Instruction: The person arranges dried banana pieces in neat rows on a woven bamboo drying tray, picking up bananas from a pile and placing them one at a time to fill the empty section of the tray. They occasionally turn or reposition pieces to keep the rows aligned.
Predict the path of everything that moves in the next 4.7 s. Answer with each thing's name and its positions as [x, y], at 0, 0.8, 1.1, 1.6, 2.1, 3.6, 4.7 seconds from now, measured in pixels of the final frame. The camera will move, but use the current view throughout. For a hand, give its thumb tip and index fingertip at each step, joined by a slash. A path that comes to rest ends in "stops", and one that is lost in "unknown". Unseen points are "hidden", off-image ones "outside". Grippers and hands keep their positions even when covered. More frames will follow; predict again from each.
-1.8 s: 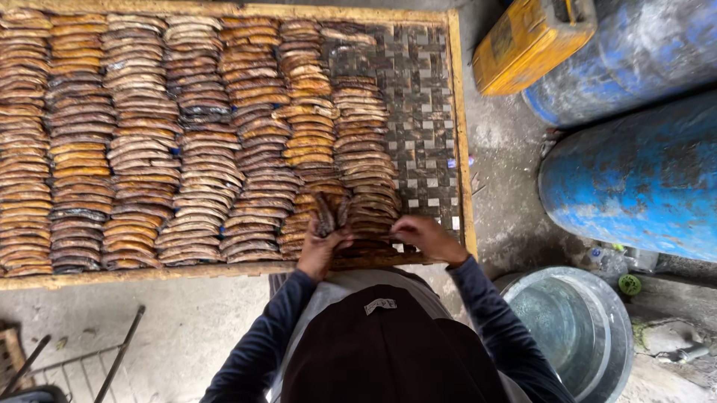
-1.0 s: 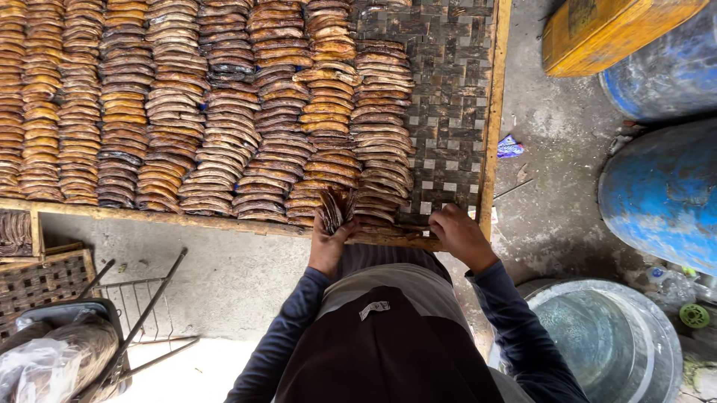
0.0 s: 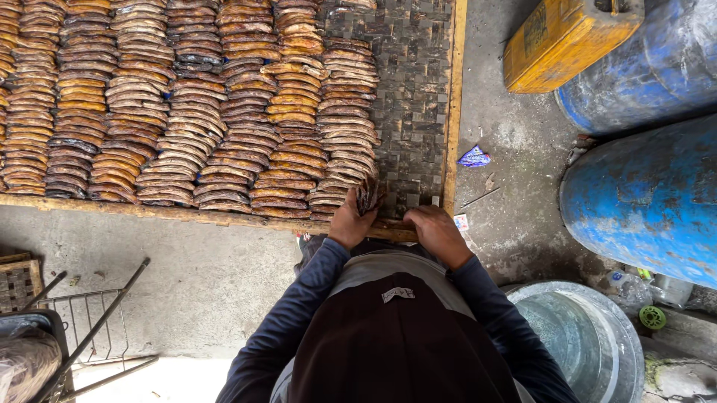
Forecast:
bunch of dried banana pieces: [367, 196] [351, 194] [343, 191] [354, 190] [344, 183] [342, 183] [354, 191]
dried banana piece: hidden hidden hidden hidden hidden [397, 196] [384, 209]
left hand: [373, 210]/[359, 192] [358, 203]/[360, 193] [361, 207]/[353, 189] [369, 214]/[363, 186] [358, 205]/[349, 185] [354, 201]/[343, 190] [363, 207]/[354, 193]
right hand: [416, 223]/[410, 221] [387, 201]/[385, 196] [393, 208]/[389, 203] [392, 209]/[394, 201] [400, 214]/[401, 203] [405, 202]/[403, 192] [406, 212]/[400, 208]

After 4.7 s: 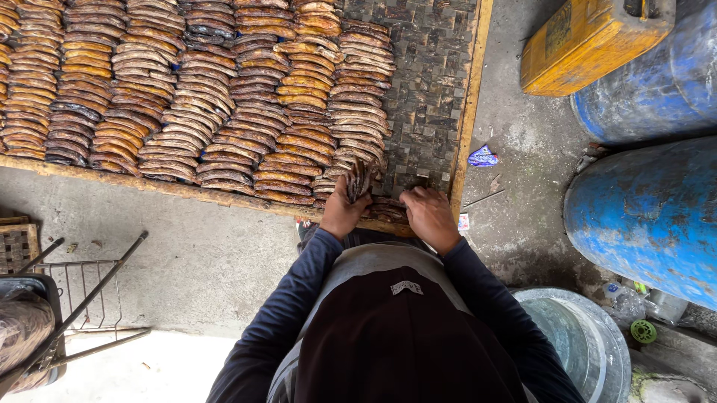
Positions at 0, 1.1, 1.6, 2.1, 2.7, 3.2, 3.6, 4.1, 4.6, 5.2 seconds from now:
bunch of dried banana pieces: [360, 181] [342, 173] [368, 168] [368, 170] [369, 168] [384, 174] [374, 171] [357, 166] [374, 169] [381, 168]
dried banana piece: hidden [381, 188] [389, 191] [390, 191] [400, 193] [407, 190] hidden hidden hidden hidden
left hand: [368, 198]/[360, 183] [361, 192]/[354, 174] [368, 185]/[360, 169] [369, 185]/[360, 167] [371, 183]/[362, 169] [385, 191]/[380, 173] [377, 179]/[387, 178] [367, 174]/[367, 168] [384, 186]/[371, 166] [384, 180]/[383, 174]
right hand: [411, 206]/[406, 202] [396, 188]/[398, 182] [407, 195]/[409, 190] [409, 191]/[411, 188] [427, 200]/[429, 197] [431, 195]/[431, 191] [396, 186]/[391, 174] [409, 178]/[411, 170] [424, 182]/[412, 172] [410, 169]/[411, 164]

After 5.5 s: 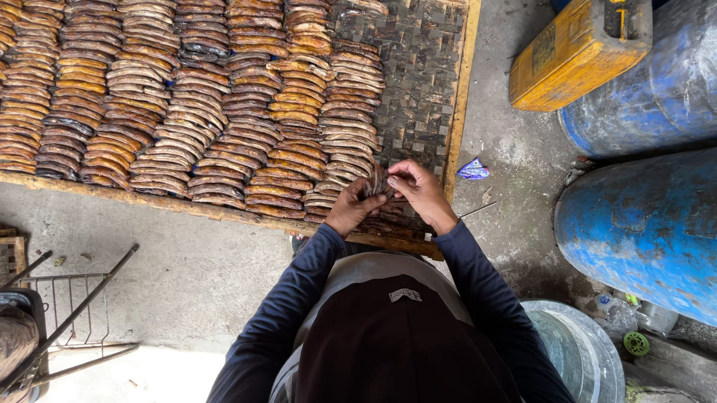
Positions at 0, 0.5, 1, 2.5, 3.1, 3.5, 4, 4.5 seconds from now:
bunch of dried banana pieces: [374, 182] [367, 176] [373, 179] [378, 179] [364, 166] [356, 158] [367, 157] [362, 157]
dried banana piece: hidden hidden hidden hidden [381, 180] [392, 190] [392, 190] hidden
left hand: [383, 197]/[380, 188] [375, 187]/[372, 177] [382, 192]/[375, 177] [380, 192]/[371, 174] [366, 171]/[374, 170] [366, 172]/[364, 166] [366, 157]/[378, 159] [362, 163]/[372, 160]
right hand: [391, 181]/[389, 173] [400, 181]/[403, 178] [405, 189]/[408, 186] [401, 190]/[401, 182] [388, 181]/[385, 175] [403, 182]/[402, 175] [405, 180]/[404, 173] [388, 165]/[384, 158]

